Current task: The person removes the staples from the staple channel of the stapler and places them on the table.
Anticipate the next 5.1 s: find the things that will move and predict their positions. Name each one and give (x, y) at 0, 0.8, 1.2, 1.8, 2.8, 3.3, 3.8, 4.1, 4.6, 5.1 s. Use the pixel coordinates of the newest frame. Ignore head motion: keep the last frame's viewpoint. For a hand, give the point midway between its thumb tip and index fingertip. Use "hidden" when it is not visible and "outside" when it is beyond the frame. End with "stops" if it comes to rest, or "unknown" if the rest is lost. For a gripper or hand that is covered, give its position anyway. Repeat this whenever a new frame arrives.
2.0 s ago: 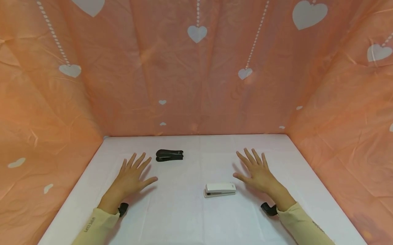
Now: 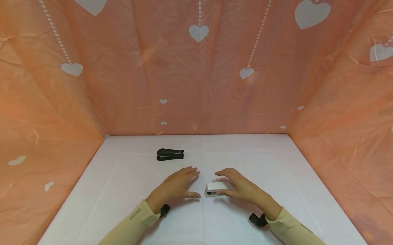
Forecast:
white stapler: (219, 189) (219, 189) (218, 188) (219, 187) (220, 186) (224, 186) (225, 187) (228, 187) (231, 187) (233, 187)
left hand: (197, 185) (203, 193) stops
right hand: (214, 184) (211, 189) (211, 189) (211, 190) (215, 186) (220, 184) (229, 182) (234, 181) (242, 180) (246, 181)

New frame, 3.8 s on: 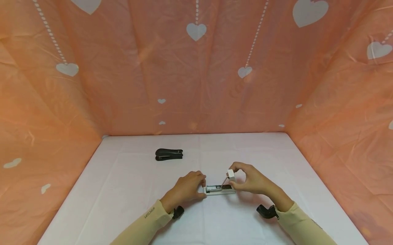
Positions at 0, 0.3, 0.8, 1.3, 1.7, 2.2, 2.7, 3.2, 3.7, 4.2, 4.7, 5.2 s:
white stapler: (224, 186) (227, 187) (230, 186) stops
right hand: (228, 181) (233, 180) (241, 180) (245, 181) (247, 185) (239, 180) (223, 186) (217, 189) (216, 192) stops

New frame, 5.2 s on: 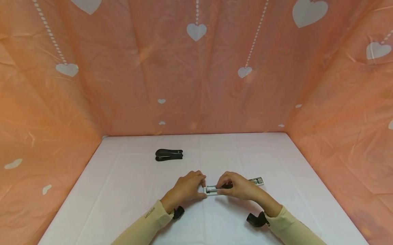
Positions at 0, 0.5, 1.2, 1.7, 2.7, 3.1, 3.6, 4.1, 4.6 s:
white stapler: (232, 187) (232, 186) (234, 186) (234, 187) (234, 189) (234, 189) (233, 190) (240, 190) (240, 190)
silver staple strip: (212, 188) (212, 187) (211, 186) (212, 187) (220, 198) (223, 200) stops
left hand: (203, 194) (203, 194) (203, 194) (203, 194) (203, 194) (203, 194) (203, 194) (202, 193) (190, 177)
right hand: (215, 192) (216, 189) (212, 186) (212, 187) (222, 198) (224, 202) (225, 203) (223, 198) (212, 181)

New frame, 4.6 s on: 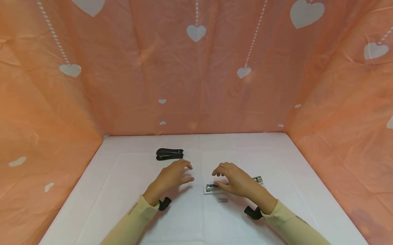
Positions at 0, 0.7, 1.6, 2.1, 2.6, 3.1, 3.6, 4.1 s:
left hand: (190, 175) (160, 158) stops
right hand: (212, 180) (193, 163) (171, 153) (164, 150) (160, 153) (160, 153) (161, 151) (162, 148)

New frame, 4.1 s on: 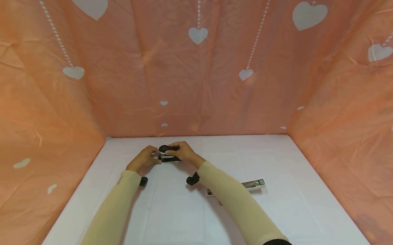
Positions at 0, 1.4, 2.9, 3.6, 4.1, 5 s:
black stapler: (170, 154) (177, 155) (181, 156) stops
right hand: (163, 150) (182, 147) (190, 149) (171, 152) (165, 156) (163, 157)

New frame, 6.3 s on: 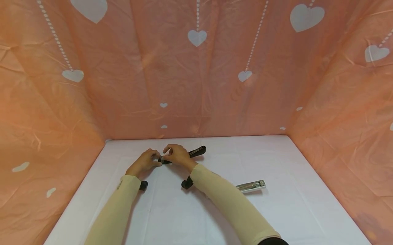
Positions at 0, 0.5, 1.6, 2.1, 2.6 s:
small silver staple piece: (163, 158) (163, 158) (167, 165) (169, 168) (171, 168)
right hand: (161, 156) (160, 157) (165, 165) (166, 167) (168, 168)

